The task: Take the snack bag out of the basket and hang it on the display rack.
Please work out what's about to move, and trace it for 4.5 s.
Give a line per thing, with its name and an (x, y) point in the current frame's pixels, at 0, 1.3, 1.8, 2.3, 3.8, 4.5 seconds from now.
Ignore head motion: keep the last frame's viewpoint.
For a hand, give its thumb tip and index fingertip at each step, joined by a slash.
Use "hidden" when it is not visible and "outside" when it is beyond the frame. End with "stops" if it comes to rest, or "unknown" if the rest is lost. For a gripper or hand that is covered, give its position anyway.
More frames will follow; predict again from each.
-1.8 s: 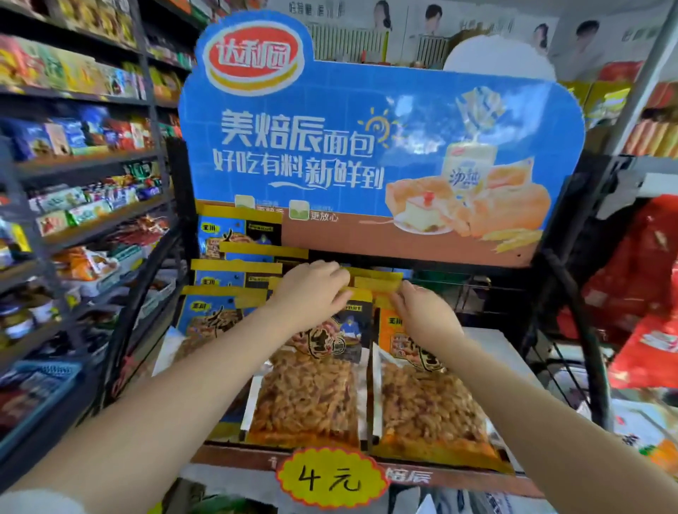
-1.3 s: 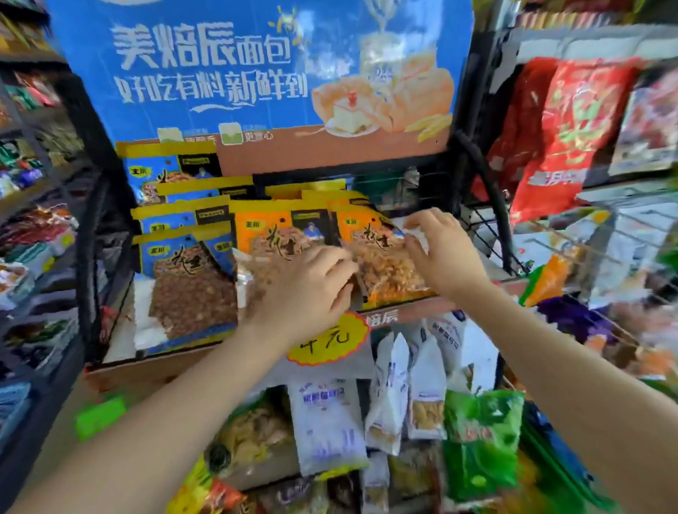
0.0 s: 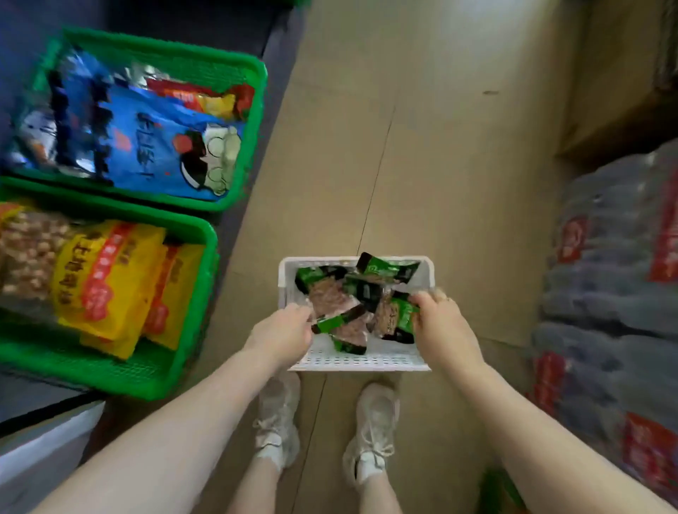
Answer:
green and black peanut bag: (331, 300) (344, 338) (347, 346) hidden hidden hidden
green and black peanut bag: (383, 271) (382, 302) (397, 331) (257, 237) hidden hidden
left hand: (309, 319)/(310, 317) (335, 309)/(346, 293) (338, 354)/(335, 353) unknown
right hand: (417, 310)/(412, 298) (380, 297)/(389, 310) (383, 308)/(397, 327) unknown

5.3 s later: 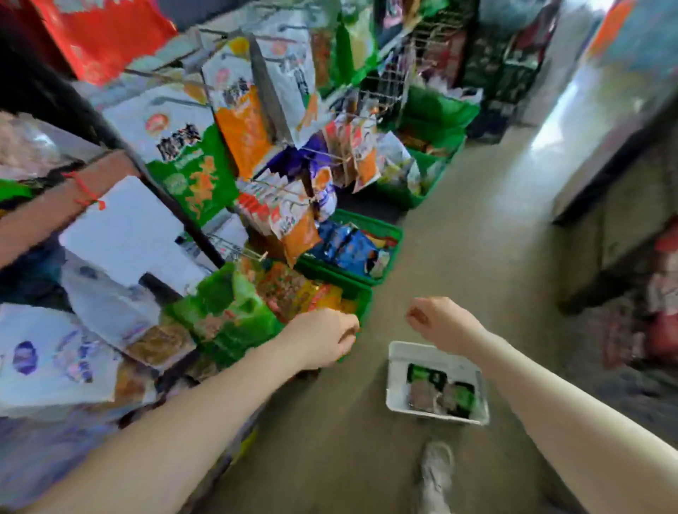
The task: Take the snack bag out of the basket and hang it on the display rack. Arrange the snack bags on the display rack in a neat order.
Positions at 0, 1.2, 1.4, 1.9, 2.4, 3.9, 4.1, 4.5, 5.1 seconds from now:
green and black peanut bag: (424, 390) (425, 398) (418, 396) (415, 386) (426, 332) outside outside outside hidden
green and black peanut bag: (458, 397) (455, 395) (447, 397) (454, 371) (438, 283) outside outside outside outside
left hand: (354, 331)/(354, 330) (428, 382)/(429, 366) (419, 375)/(418, 372) (395, 381)/(409, 372) (393, 329)/(397, 328) outside outside outside unknown
right hand: (410, 316)/(413, 322) (464, 392)/(461, 381) (461, 396)/(461, 379) (456, 362)/(460, 364) (440, 276)/(435, 278) outside outside outside outside

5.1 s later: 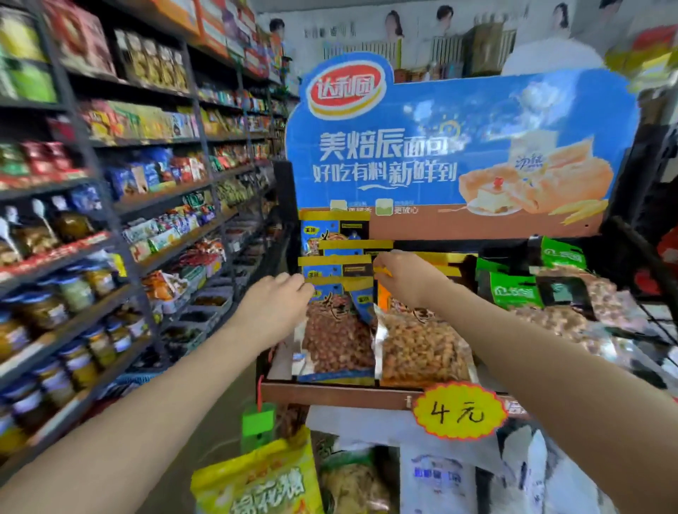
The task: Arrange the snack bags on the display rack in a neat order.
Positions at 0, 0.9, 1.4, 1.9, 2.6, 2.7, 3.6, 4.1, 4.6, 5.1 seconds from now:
orange and yellow peanut bag: (421, 339) (421, 339) (421, 339) (420, 336) (429, 315) (426, 310) (397, 311) stops
blue and yellow peanut bag: (337, 334) (337, 334) (309, 283) (315, 284) (329, 285) (329, 285) (329, 285) (329, 285) (324, 223) (328, 227)
blue and yellow peanut bag: (362, 299) (362, 299) (362, 299) (362, 299) (381, 302) (370, 283) (327, 318) (327, 319) (330, 287) (333, 290)
blue and yellow peanut bag: (334, 267) (332, 271) (331, 231) stops
blue and yellow peanut bag: (355, 248) (355, 248) (355, 248) (355, 248) (355, 248) (355, 248) (355, 248) (355, 248) (368, 224) (349, 218)
left hand: (282, 327)/(289, 311) (325, 288)/(316, 266) (318, 243)/(316, 232) (361, 290)/(360, 272) (384, 272)/(380, 271) (373, 247)/(370, 248) (336, 355)/(340, 301) (333, 360)/(339, 296) (307, 343)/(331, 292) (312, 359)/(331, 299)
right hand: (378, 272)/(378, 269) (344, 267)/(342, 260) (347, 225)/(349, 225) (396, 281)/(398, 282) (436, 257)/(432, 260) (434, 250)/(430, 253) (345, 270)/(351, 269) (342, 275)/(360, 273) (375, 226)/(384, 233) (379, 232)/(380, 229)

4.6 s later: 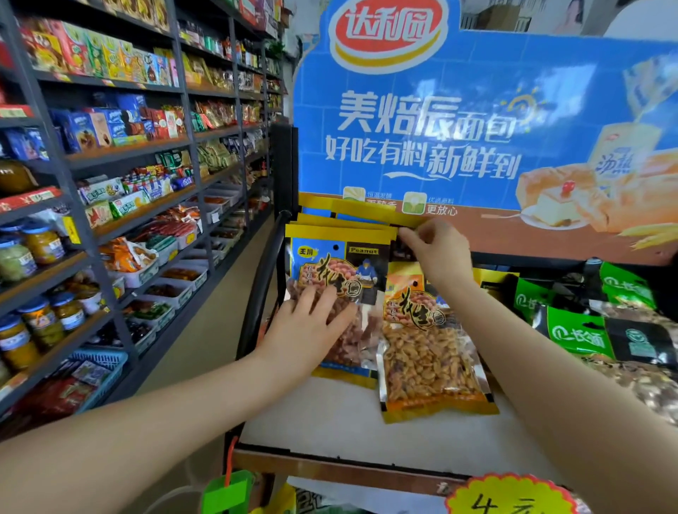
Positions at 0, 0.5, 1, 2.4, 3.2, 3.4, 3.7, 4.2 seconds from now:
orange and yellow peanut bag: (429, 344) (429, 344) (429, 344) (429, 344) (454, 376) (455, 364) (453, 322) (437, 331)
orange and yellow peanut bag: hidden hidden hidden (478, 316) (463, 297) (460, 259) (454, 226) (441, 236)
blue and yellow peanut bag: (339, 220) (343, 225) (340, 239) stops
blue and yellow peanut bag: (334, 302) (338, 308) (333, 311) (337, 339) stops
blue and yellow peanut bag: (394, 225) (368, 213) (341, 206) (349, 203) stops
left hand: (298, 371)/(334, 308) (304, 397)/(334, 318) (289, 386)/(328, 317) (389, 354)/(395, 305) (443, 317)/(432, 320) (437, 298)/(429, 287) (438, 258)/(430, 258) (414, 259)/(408, 254)
right hand: (400, 228)/(409, 237) (403, 234)/(404, 231) (379, 205)/(366, 203) (421, 279)/(421, 270) (458, 288)/(464, 285) (451, 233)/(460, 235) (461, 214)/(463, 223) (486, 261)/(481, 272)

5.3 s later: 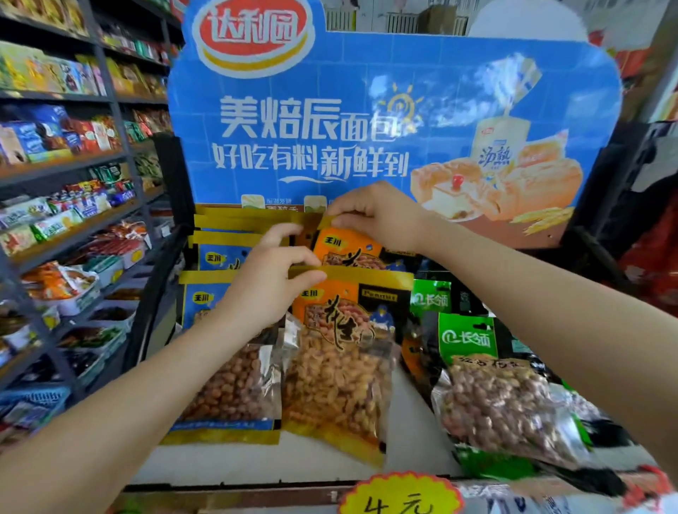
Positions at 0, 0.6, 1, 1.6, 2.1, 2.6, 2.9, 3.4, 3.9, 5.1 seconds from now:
orange and yellow peanut bag: (341, 360) (332, 360) (334, 356) (321, 342) (329, 358) (332, 356) (332, 357) (332, 357) (332, 357) (334, 331)
orange and yellow peanut bag: (416, 360) (419, 364) (419, 343) (332, 249) (328, 256) (329, 254) (333, 253) (348, 256) (353, 258) (364, 252)
orange and yellow peanut bag: (309, 228) (326, 215) (326, 215) (326, 215) (326, 215) (326, 215) (326, 215) (324, 212) (328, 211) (341, 215)
orange and yellow peanut bag: (355, 249) (332, 245) (329, 245) (293, 241) hidden hidden hidden (338, 227) (333, 225) (309, 240)
left hand: (322, 270)/(322, 274) (311, 278)/(305, 266) (309, 273)/(308, 270) (301, 270)/(302, 258) (313, 275)/(295, 258) (305, 260)/(287, 243) (283, 241)/(275, 255) (319, 239)/(318, 226) (331, 242)/(322, 231) (352, 409)/(369, 331)
right hand: (333, 218)/(326, 221) (384, 340)/(391, 338) (403, 328)/(399, 321) (321, 240)/(316, 228) (302, 241)/(312, 243) (342, 233)/(338, 233) (335, 220)/(325, 213) (359, 217)/(351, 225) (370, 215)/(363, 217) (389, 262)/(385, 241)

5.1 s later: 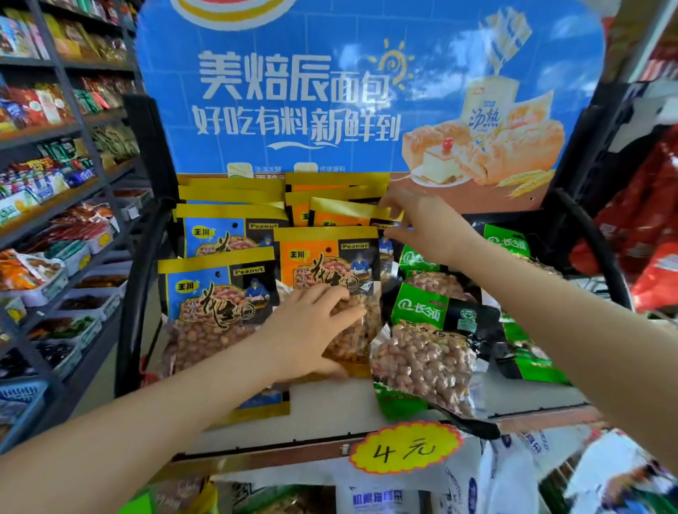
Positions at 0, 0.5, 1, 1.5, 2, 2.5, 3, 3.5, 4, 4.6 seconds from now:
green and black peanut bag: (533, 358) (533, 358) (533, 358) (533, 358) (533, 358) (527, 329) (504, 309) (495, 305) (506, 321) (486, 297)
green and black peanut bag: (429, 358) (431, 361) (439, 364) (545, 377) (484, 369) (424, 346) (421, 349) (425, 353) (414, 353) (394, 355)
green and black peanut bag: (514, 252) (540, 290) (548, 289) (607, 284) (596, 327) (506, 329) (507, 327) (518, 325) (505, 333) (483, 342)
left hand: (356, 371)/(367, 297) (454, 319)/(458, 285) (459, 331)/(445, 305) (556, 284)/(516, 287) (474, 251)/(438, 219) (408, 256)/(386, 243) (399, 250)/(383, 251) (396, 243)/(390, 251) (395, 245)/(388, 251) (376, 250)/(361, 258)
right hand: (384, 229)/(379, 208) (511, 277)/(504, 256) (478, 258)/(483, 226) (503, 208)/(509, 213) (451, 233)/(455, 240) (479, 278)/(476, 279) (449, 249)/(449, 252) (447, 237)/(447, 241) (481, 281)/(488, 289) (463, 248)/(469, 258)

